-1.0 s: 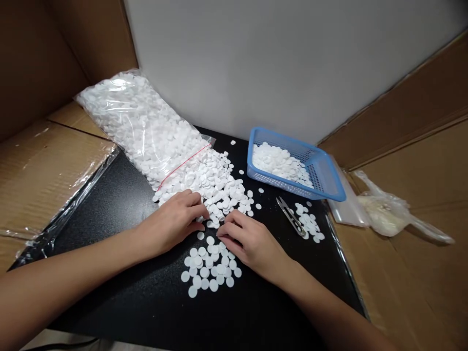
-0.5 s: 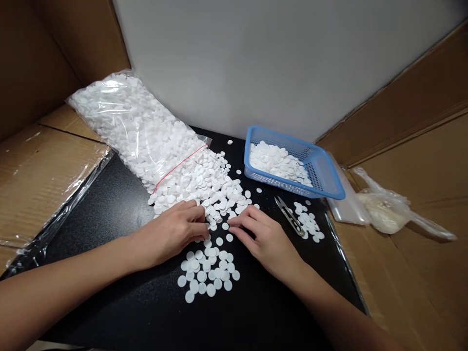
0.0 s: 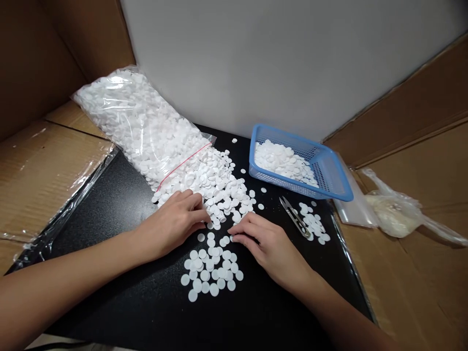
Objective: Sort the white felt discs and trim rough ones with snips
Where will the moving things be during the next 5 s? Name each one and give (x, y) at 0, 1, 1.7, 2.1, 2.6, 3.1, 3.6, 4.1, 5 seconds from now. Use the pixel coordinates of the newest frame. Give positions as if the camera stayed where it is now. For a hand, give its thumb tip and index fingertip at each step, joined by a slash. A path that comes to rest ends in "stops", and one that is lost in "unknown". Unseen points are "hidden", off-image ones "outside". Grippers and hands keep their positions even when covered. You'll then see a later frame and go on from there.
left hand: (203, 223)/(207, 224) (195, 219)/(199, 221) (204, 226)/(205, 234) (196, 234)/(211, 242) (205, 221)/(211, 222) (210, 229)/(210, 229) (213, 227)/(210, 233) (203, 222)/(207, 229) (201, 228)/(201, 236)
right hand: (236, 234)/(228, 237) (219, 228)/(217, 227) (231, 235)/(229, 238) (223, 244)/(212, 248) (226, 227)/(223, 233) (227, 237)/(227, 233) (224, 231)/(222, 238) (224, 239)/(226, 242) (228, 229)/(225, 238)

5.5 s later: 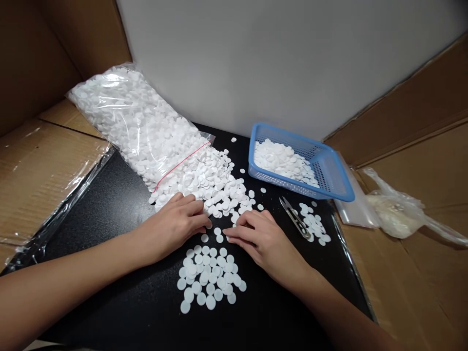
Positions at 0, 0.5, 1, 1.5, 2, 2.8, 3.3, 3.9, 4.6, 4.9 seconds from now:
left hand: (207, 225)/(208, 227) (209, 224)/(206, 231) (195, 204)/(206, 198) (203, 230)/(221, 223) (218, 277)/(239, 260) (205, 237)/(216, 239) (202, 232)/(218, 232) (209, 232)/(214, 236) (216, 230)/(218, 218) (223, 233)/(219, 221)
right hand: (232, 233)/(225, 234) (233, 233)/(230, 239) (231, 243)/(234, 251) (237, 233)/(232, 235) (239, 228)/(239, 227) (228, 232)/(221, 230) (225, 231)/(221, 232) (223, 230)/(219, 231) (231, 232)/(232, 237) (231, 231)/(229, 234)

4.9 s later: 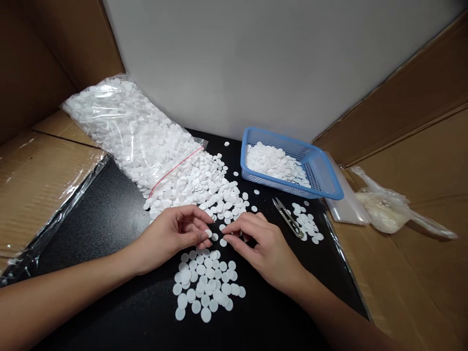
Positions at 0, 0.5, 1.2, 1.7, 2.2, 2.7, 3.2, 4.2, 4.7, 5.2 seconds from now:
metal thread snips: (290, 219) (282, 210) (253, 224) (218, 241) (217, 244) (218, 247) (220, 249) (221, 243) (232, 256) (244, 230)
white felt disc: (208, 233) (207, 230) (206, 232) (210, 239) (211, 243) (211, 245) (210, 247) (211, 247) (214, 263) (218, 282)
left hand: (216, 237)/(213, 226) (212, 228)/(208, 229) (212, 230)/(206, 234) (219, 235)/(216, 240) (221, 240)/(219, 246) (222, 243)/(217, 249) (222, 246)/(220, 249) (221, 247)/(218, 250) (224, 272)/(219, 273) (226, 296)/(241, 257)
right hand: (225, 235)/(223, 238) (280, 210)/(283, 210) (277, 210)/(267, 186) (227, 242)/(212, 225) (227, 244)/(209, 229) (227, 245)/(208, 232) (229, 246)/(211, 233) (231, 240)/(217, 231) (210, 252)/(224, 258) (235, 225)/(237, 224)

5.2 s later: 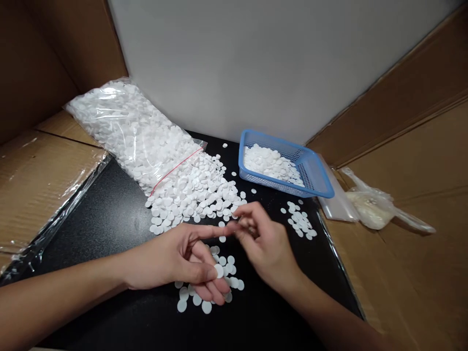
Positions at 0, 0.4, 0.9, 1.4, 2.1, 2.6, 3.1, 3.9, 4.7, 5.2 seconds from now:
metal thread snips: (242, 223) (264, 201) (271, 213) stops
white felt disc: (219, 271) (209, 252) hidden hidden hidden hidden hidden hidden hidden hidden
left hand: (227, 282)/(240, 249) (207, 246)/(202, 256) (208, 236)/(214, 237) (217, 286)/(236, 247) (219, 270)/(233, 259) (219, 285)/(230, 246) (223, 282)/(226, 258) (223, 283)/(222, 264) (212, 239)/(222, 239) (212, 242)/(223, 243)
right hand: (234, 220)/(235, 219) (267, 209)/(263, 195) (238, 227)/(230, 227) (233, 231)/(230, 233) (236, 233)/(235, 232) (252, 215)/(247, 221) (244, 225)/(237, 229) (244, 229)/(241, 232) (239, 231)/(242, 233) (244, 233)/(245, 234)

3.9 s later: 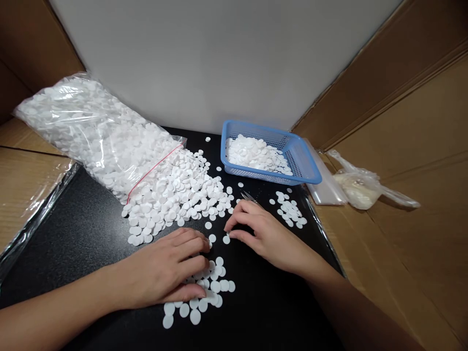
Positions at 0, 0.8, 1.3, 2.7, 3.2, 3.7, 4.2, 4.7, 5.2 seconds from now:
left hand: (207, 296)/(207, 273) (194, 248)/(206, 246) (195, 251)/(208, 250) (200, 299)/(196, 289) (178, 226)/(177, 229) (191, 246)/(192, 250) (180, 227)/(185, 222) (182, 230)/(183, 231) (182, 229)/(181, 229)
right hand: (230, 231)/(226, 235) (225, 233)/(227, 235) (231, 234)/(231, 235) (211, 226)/(206, 229) (206, 229)/(212, 238) (207, 239)/(208, 247) (213, 221)/(212, 216) (214, 227)/(214, 224) (215, 233)/(224, 244)

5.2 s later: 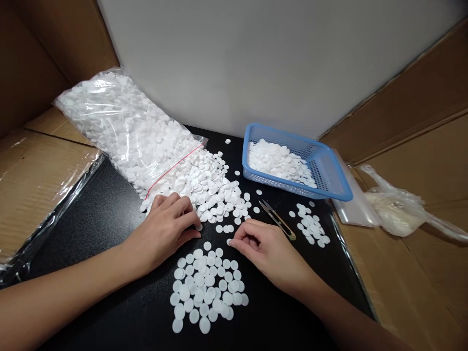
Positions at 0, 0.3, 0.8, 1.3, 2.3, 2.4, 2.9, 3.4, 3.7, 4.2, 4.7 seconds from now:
left hand: (197, 228)/(197, 228) (201, 229)/(201, 233) (186, 213)/(199, 218) (186, 212)/(193, 221) (188, 245)/(202, 252) (188, 249)/(203, 257) (191, 239)/(202, 246) (195, 230)/(208, 231) (195, 235)/(212, 232) (191, 242)/(214, 238) (205, 241)/(215, 236)
right hand: (231, 237)/(239, 250) (239, 228)/(234, 229) (232, 241)/(233, 246) (240, 229)/(234, 238) (219, 234)/(213, 231) (215, 227)/(208, 219) (223, 237)/(215, 236) (227, 238)/(220, 236) (229, 234)/(229, 242) (244, 226)/(236, 231) (230, 234)/(229, 238)

